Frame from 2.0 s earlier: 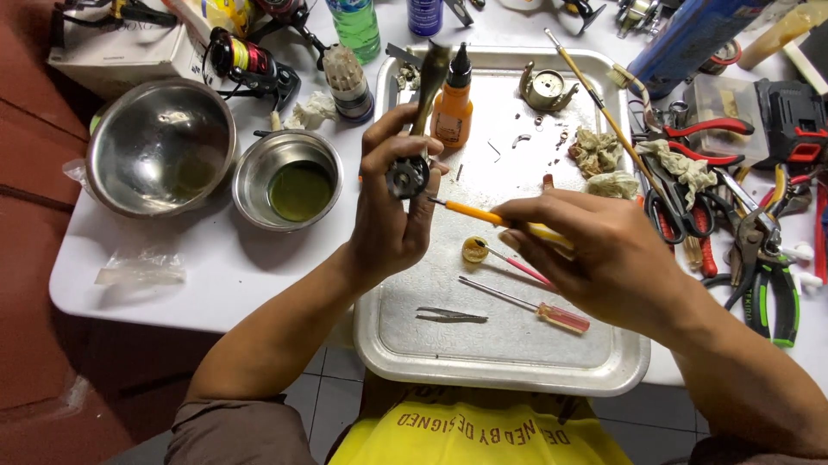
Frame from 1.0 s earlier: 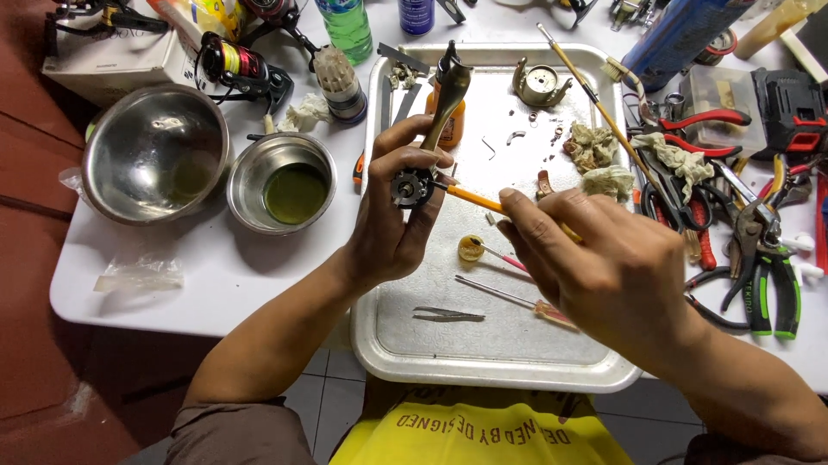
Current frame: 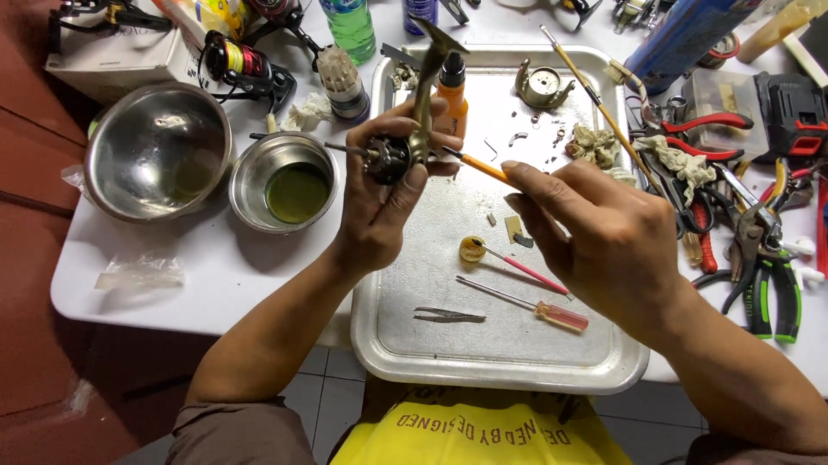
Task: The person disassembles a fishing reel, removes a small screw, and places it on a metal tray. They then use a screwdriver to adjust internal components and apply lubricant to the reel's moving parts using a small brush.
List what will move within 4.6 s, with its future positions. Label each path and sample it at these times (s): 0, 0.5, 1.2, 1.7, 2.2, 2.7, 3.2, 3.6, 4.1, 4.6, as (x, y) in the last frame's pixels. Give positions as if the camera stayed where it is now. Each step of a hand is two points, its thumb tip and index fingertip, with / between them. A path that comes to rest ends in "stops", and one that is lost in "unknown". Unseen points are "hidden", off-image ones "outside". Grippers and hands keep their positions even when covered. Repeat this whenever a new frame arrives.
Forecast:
metal fishing reel body: (406, 145) (415, 156) (427, 164) (407, 135) (412, 162) (413, 162) (412, 158) (417, 164) (414, 161) (399, 149)
yellow-orange screwdriver: (507, 178) (501, 179) (500, 181) (499, 190) (479, 217) (478, 216) (474, 218) (483, 232) (482, 232) (506, 216)
left hand: (420, 170)/(409, 132) (429, 183)/(423, 144) (440, 192)/(443, 157) (425, 164)/(419, 101) (380, 164)/(420, 150) (393, 154)/(420, 151) (404, 160)/(424, 147) (418, 176)/(434, 164) (417, 177)/(429, 159) (409, 169)/(424, 155)
right hand: (514, 200)/(505, 166) (510, 201)/(502, 166) (511, 204)/(501, 178) (510, 213)/(500, 185) (489, 233)/(473, 206) (484, 229)/(471, 208) (486, 229)/(470, 200) (479, 248)/(468, 224) (475, 245)/(461, 222) (507, 236)/(496, 219)

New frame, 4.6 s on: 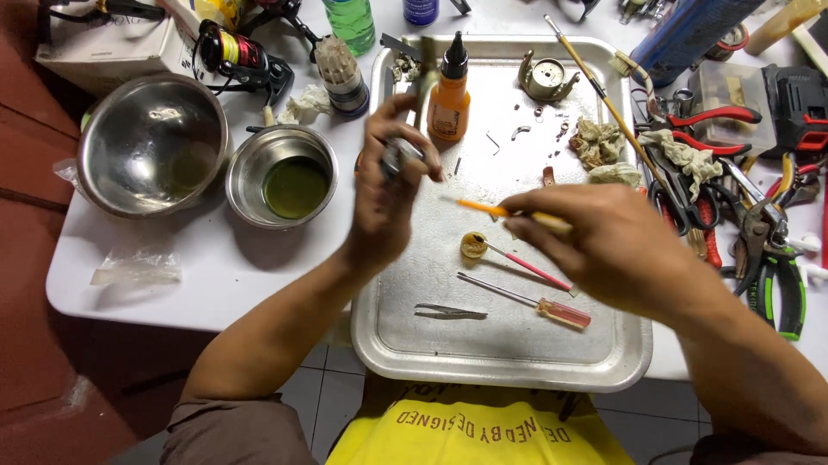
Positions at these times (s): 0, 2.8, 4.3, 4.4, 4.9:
metal fishing reel body: (404, 145) (403, 135) (374, 115) (373, 115) (385, 117)
yellow-orange screwdriver: (511, 214) (547, 221) stops
left hand: (414, 165)/(429, 151) (357, 127)/(417, 112) (324, 106)/(389, 96) (322, 105)/(391, 98) (337, 107)/(401, 97)
right hand: (512, 235)/(501, 217) (823, 252)/(804, 201) (646, 135)/(558, 177) (664, 128)/(571, 166) (565, 174)/(562, 156)

